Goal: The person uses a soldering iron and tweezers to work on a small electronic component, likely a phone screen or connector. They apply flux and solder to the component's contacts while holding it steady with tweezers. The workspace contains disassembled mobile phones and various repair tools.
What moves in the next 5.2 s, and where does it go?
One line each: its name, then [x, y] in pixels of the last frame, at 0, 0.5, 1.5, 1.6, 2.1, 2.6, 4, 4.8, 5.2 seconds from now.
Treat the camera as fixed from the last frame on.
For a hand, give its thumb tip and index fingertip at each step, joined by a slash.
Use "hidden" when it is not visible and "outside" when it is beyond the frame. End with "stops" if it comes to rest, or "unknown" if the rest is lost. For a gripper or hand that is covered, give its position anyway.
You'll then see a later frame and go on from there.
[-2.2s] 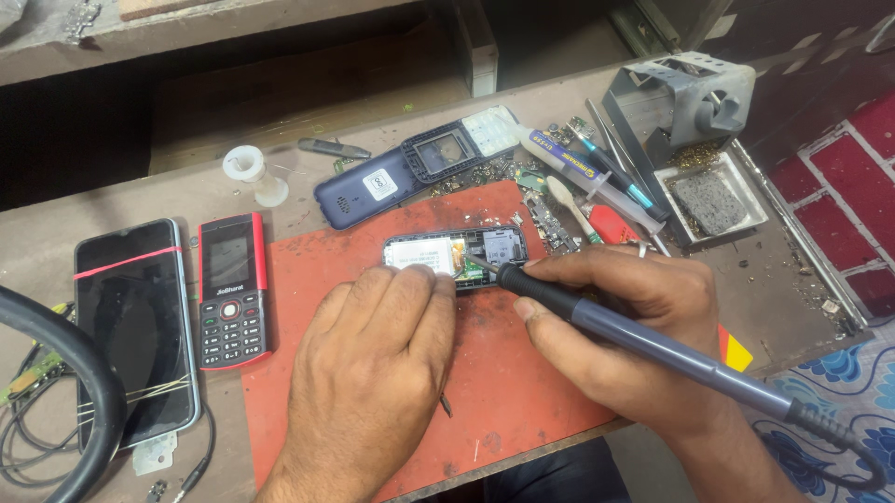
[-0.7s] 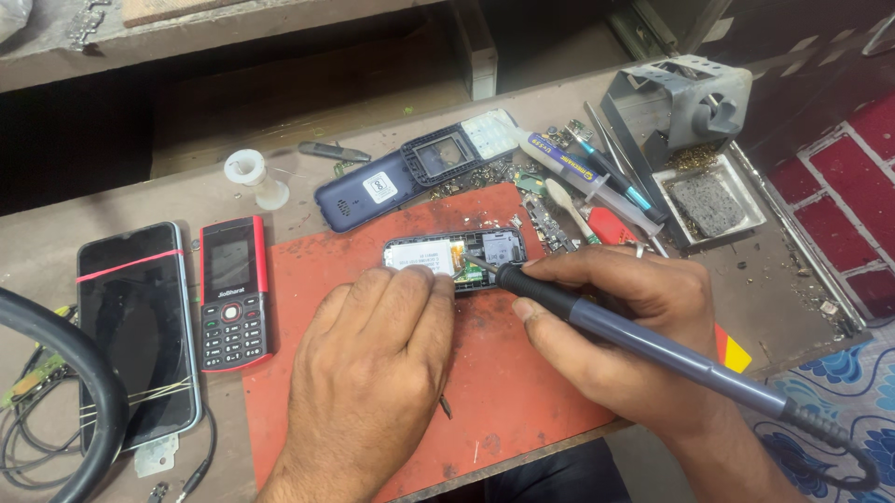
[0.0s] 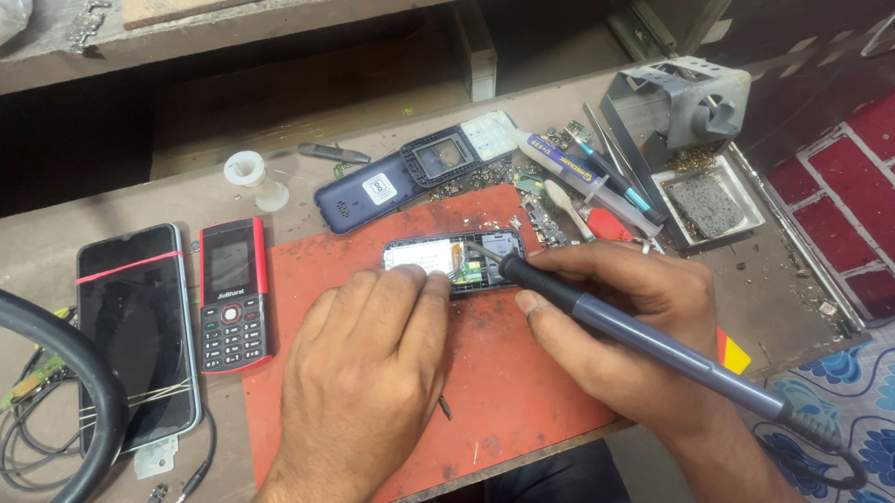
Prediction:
blue-grey soldering iron: [645, 340] [650, 335] [657, 332] [657, 331] [656, 323] [656, 321] [667, 311] [676, 329] [675, 322]
curved metal tweezers: [453, 274] [396, 318] [403, 304] [411, 307] [424, 301] [442, 330] [414, 294] [448, 335] [445, 321]
small LCD screen with orange flex cable: [427, 257] [428, 262] [439, 263] [448, 264] [446, 267] [458, 277] [432, 240] [462, 279] [462, 276]
opened phone chassis with circuit board: [454, 263] [454, 262] [458, 263] [459, 263] [454, 265] [453, 260] [397, 208] [389, 216] [389, 216]
left hand: [438, 319]/[436, 274] [395, 310]/[406, 234] [404, 312]/[413, 238] [409, 316]/[424, 229] [409, 315]/[429, 232] [410, 309]/[427, 250] [406, 290]/[400, 212] [434, 320]/[451, 254] [434, 301]/[428, 284]
right hand: [533, 295]/[536, 260] [539, 289]/[542, 251] [549, 276]/[550, 234] [553, 270]/[555, 224] [557, 254]/[556, 213] [561, 253]/[559, 213] [579, 244]/[575, 202] [567, 271]/[568, 239] [573, 264]/[577, 224]

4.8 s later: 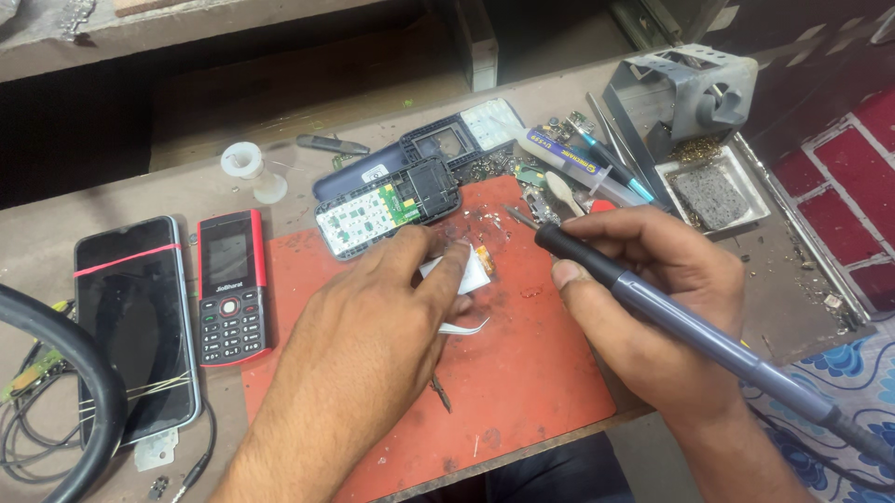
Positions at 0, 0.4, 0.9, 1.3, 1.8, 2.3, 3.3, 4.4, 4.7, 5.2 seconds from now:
blue-grey soldering iron: [680, 323] [679, 315] [680, 312] [680, 314] [678, 315] [675, 315] [678, 296] stops
curved metal tweezers: [449, 328] [446, 314] [463, 296] [428, 314] [385, 277] [378, 241] [434, 233] stops
left hand: [435, 313]/[452, 246] [435, 294]/[429, 277] [438, 293]/[478, 237] [423, 309]/[452, 267] [422, 279]/[411, 245] [398, 271]/[390, 260] [459, 264]/[435, 267] stops
right hand: [569, 264]/[570, 231] [576, 256]/[580, 216] [579, 251]/[584, 213] [579, 256]/[584, 215] [577, 258]/[582, 218] [574, 257]/[578, 217] [561, 300]/[557, 280] [558, 304]/[554, 284] stops

